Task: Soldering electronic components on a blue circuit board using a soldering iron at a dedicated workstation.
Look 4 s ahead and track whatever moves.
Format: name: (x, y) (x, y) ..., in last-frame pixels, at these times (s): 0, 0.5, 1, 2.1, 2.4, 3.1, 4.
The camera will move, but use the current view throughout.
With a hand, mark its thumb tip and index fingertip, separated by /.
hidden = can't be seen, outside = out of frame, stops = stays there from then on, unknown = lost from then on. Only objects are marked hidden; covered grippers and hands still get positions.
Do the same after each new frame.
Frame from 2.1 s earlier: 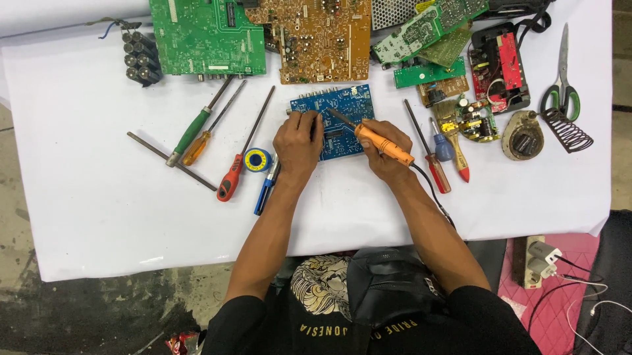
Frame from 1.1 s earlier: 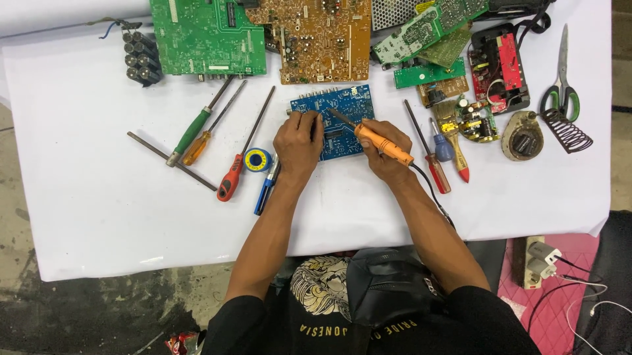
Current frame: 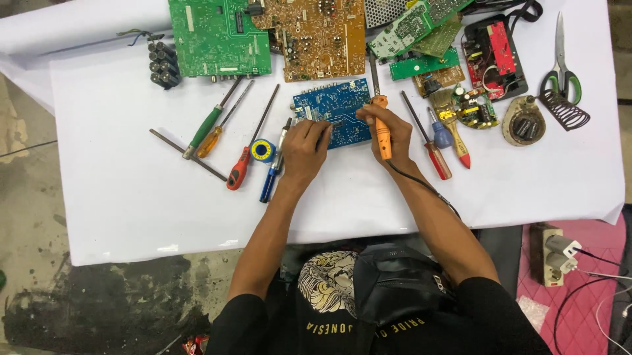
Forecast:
orange soldering iron: (381, 122) (366, 143) (372, 139) outside (629, 164) (587, 131) (587, 139)
blue and yellow solder wire spool: (262, 150) (262, 150) (262, 150) (265, 149) (264, 152) (257, 148) (233, 132)
left hand: (329, 126)/(328, 124) (337, 147)/(338, 146) (334, 145)/(336, 146) (278, 162)/(265, 148) (274, 160)/(259, 147) (264, 154)/(244, 135) (236, 142)/(224, 117)
right hand: (366, 119)/(361, 109) (345, 147)/(345, 133) (348, 143)/(351, 127) outside outside/(626, 159) (584, 137)/(576, 133) (443, 165)/(452, 153)

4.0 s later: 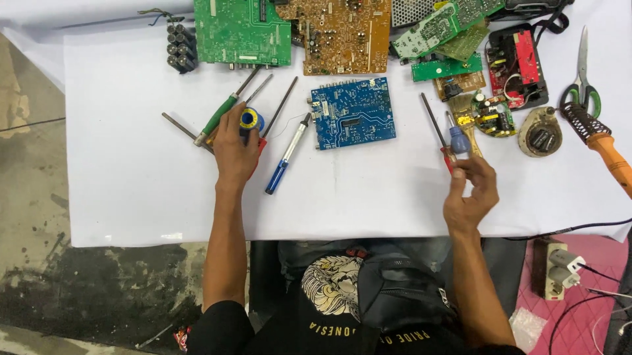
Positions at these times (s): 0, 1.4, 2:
left hand: (253, 130)/(244, 103) (291, 168)/(278, 156) (291, 167)/(279, 160)
right hand: (461, 169)/(472, 157) (454, 144)/(471, 139) (460, 137)/(478, 130)

